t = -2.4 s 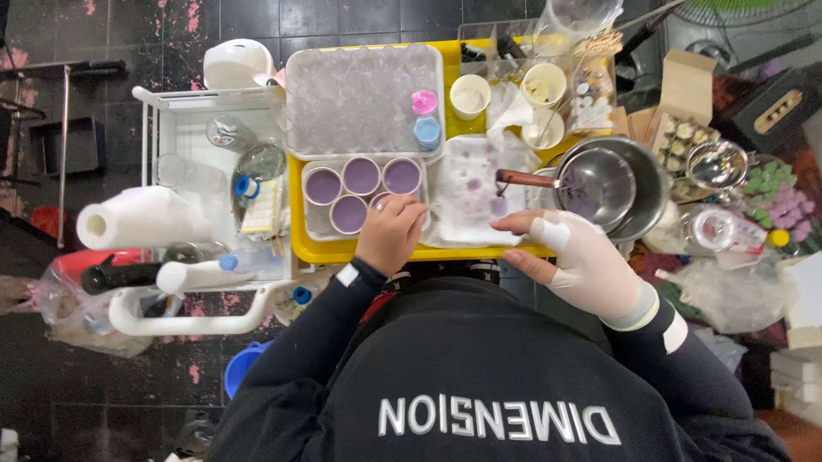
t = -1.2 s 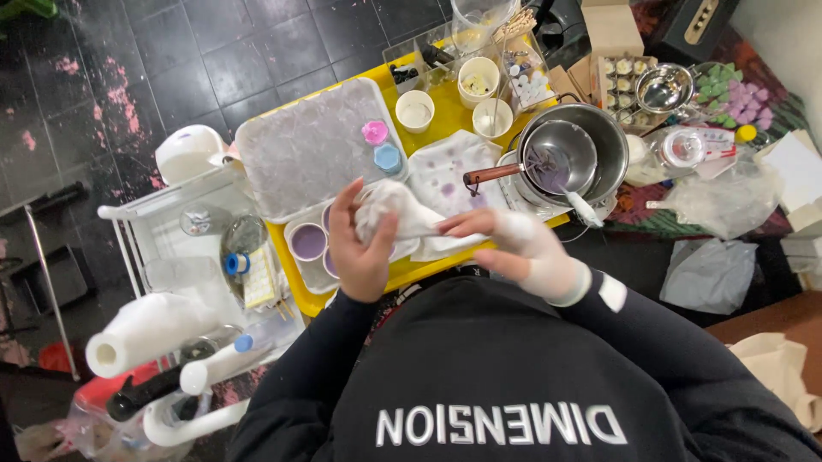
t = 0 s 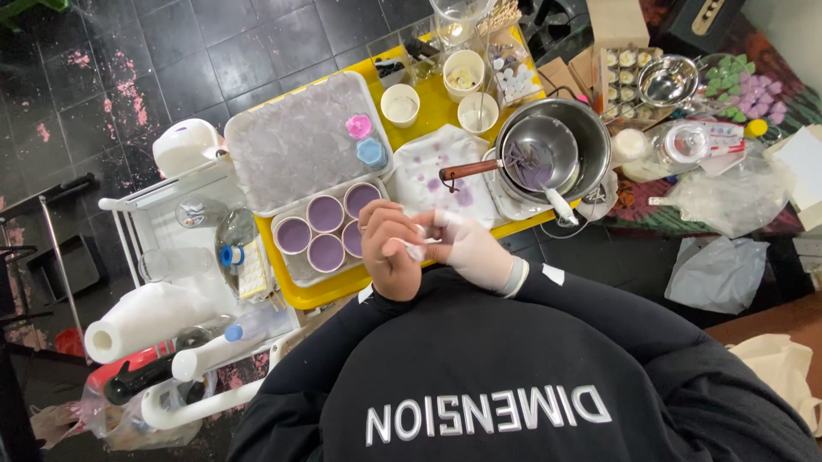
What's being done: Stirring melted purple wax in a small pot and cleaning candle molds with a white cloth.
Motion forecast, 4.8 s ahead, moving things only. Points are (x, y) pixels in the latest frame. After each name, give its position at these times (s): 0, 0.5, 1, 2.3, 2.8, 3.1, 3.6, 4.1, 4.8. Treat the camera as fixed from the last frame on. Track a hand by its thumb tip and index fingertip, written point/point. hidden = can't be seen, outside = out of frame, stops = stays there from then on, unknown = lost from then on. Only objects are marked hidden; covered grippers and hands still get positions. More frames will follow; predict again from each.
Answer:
crumpled white cloth: (414, 245) (431, 248) (428, 258) (428, 96) (439, 99) (438, 99) (439, 98) (429, 104) (446, 100)
left hand: (394, 242)/(415, 242) (428, 249)/(426, 233) (430, 254)/(416, 246) (435, 106)/(424, 100) (455, 120)/(441, 122) (447, 120)/(437, 119) (440, 123)/(433, 109) (445, 120)/(440, 114) (422, 129)/(427, 124)
right hand: (418, 249)/(406, 230) (439, 241)/(448, 229) (424, 242)/(425, 231) (544, 217)/(561, 205) (570, 205)/(555, 227) (554, 216)/(570, 208) (563, 207)/(574, 209) (566, 205)/(571, 211) (560, 210)/(578, 208)

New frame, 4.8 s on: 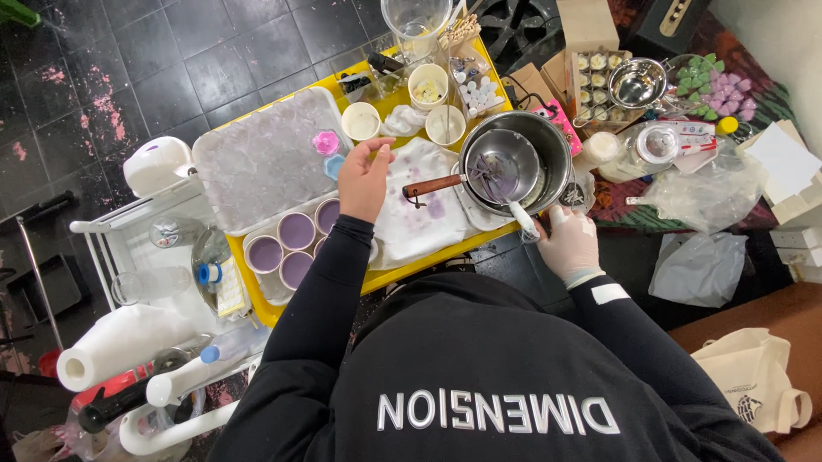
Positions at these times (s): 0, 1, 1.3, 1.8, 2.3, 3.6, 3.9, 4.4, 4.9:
white-handled metal spoon: (511, 203) (511, 203) (511, 203) (512, 204) (537, 165) (554, 128) (542, 147) (548, 156) (546, 155)
small steel pot with wooden handle: (501, 167) (501, 167) (501, 167) (507, 167) (509, 168) (525, 170) (544, 171) stops
left hand: (385, 150)/(391, 143) (411, 28)/(398, 54) (430, 97)/(413, 108) (450, 198)/(443, 185) (453, 193)/(448, 183) (456, 197)/(445, 177) (515, 181)/(501, 147) (516, 164)/(522, 163) (519, 149)/(517, 144)
right hand: (530, 223)/(549, 220) (537, 229)/(545, 230) (562, 212)/(561, 217) (516, 236)/(517, 210) (535, 170)/(537, 160) (574, 110)/(578, 110) (554, 138)/(561, 132) (543, 162)/(550, 154) (543, 164)/(545, 164)

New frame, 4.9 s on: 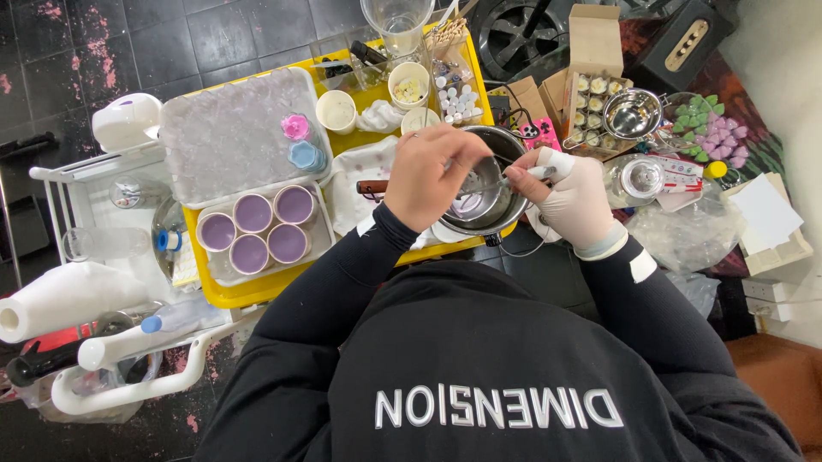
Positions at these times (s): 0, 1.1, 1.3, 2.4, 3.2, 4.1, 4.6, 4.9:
white-handled metal spoon: (516, 167) (507, 184) (500, 171) (498, 179) (499, 179) (499, 185) stops
left hand: (483, 156)/(483, 151) (506, 195)/(513, 185) (504, 186)/(505, 175) (494, 190)/(499, 177) stops
right hand: (510, 175)/(513, 175) (535, 163)/(533, 166) (533, 177)/(543, 178) (516, 200)/(532, 198) (521, 197)/(537, 198) (559, 178)/(556, 157) (513, 190)/(522, 175) (509, 191)/(525, 184)

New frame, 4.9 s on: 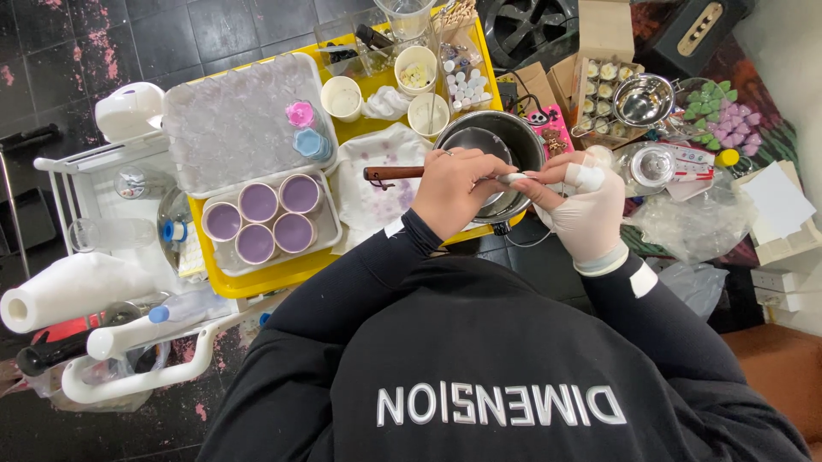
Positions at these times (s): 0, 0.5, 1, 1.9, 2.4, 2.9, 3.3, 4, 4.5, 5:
white-handled metal spoon: (507, 180) (506, 179) (514, 171) (513, 143) (507, 160) (528, 147) (532, 147) (525, 160) (524, 186) (542, 158)
small steel pot with wooden handle: (475, 164) (475, 164) (475, 164) (465, 158) (458, 158) stops
left hand: (502, 188)/(508, 176) (502, 187)/(508, 175) (476, 170)/(474, 144) (410, 181)/(416, 164) (409, 178)/(417, 155) (409, 176)/(419, 165) stops
right hand: (516, 185)/(532, 178) (505, 208)/(546, 128) (530, 170)/(527, 166) (552, 133)/(550, 135) (532, 166)/(546, 163) (555, 165)/(556, 163) (556, 165)/(559, 163) (552, 179)/(553, 174) (537, 189)/(549, 189) (592, 163)/(582, 168)

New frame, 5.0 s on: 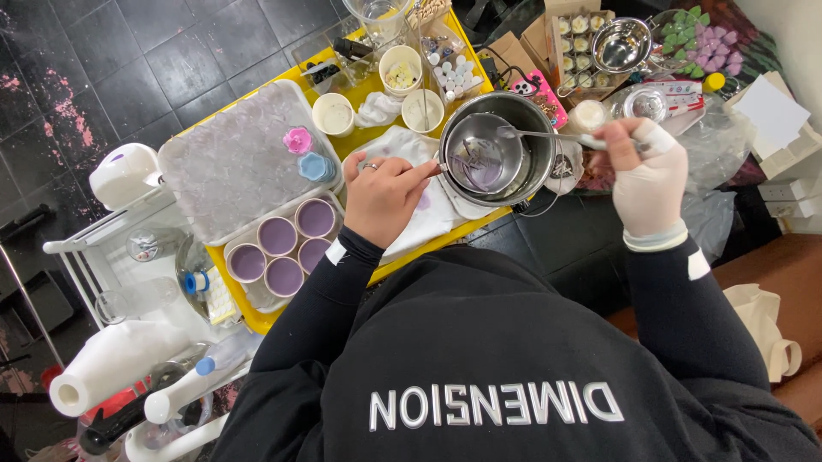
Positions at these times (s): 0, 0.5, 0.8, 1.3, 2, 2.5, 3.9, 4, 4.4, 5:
white-handled metal spoon: (555, 136) (576, 147) (569, 153) (567, 163) (563, 189) (563, 149) (569, 164) (568, 178) (531, 144) (530, 139)
right hand: (608, 130)/(597, 137) (602, 132)/(602, 141) (611, 130)/(602, 146) (619, 138)/(605, 154) (574, 182)/(576, 186) (599, 146)/(592, 156) (634, 158)/(611, 170) (630, 170)/(608, 182) (532, 149)/(537, 143) (552, 153)/(557, 148)

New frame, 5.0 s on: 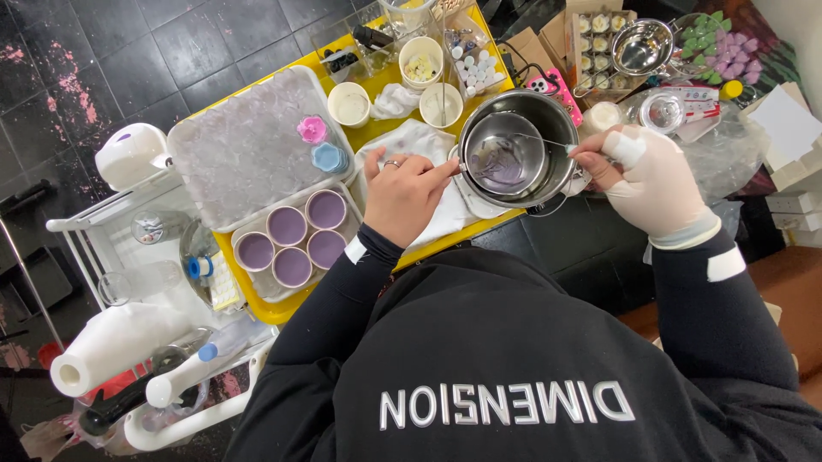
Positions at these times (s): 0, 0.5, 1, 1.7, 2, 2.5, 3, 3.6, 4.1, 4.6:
white-handled metal spoon: (552, 144) (547, 173) (561, 161) (544, 175) (534, 168) (544, 157) (535, 154) stops
right hand: (574, 160)/(580, 155) (549, 184)/(561, 183) (572, 174)/(574, 172) (562, 188)/(563, 180) (550, 177)/(547, 169) (569, 181)/(564, 173) (568, 132)/(551, 154) (571, 135)/(557, 160) (560, 133)/(548, 157) (568, 123)/(554, 148)

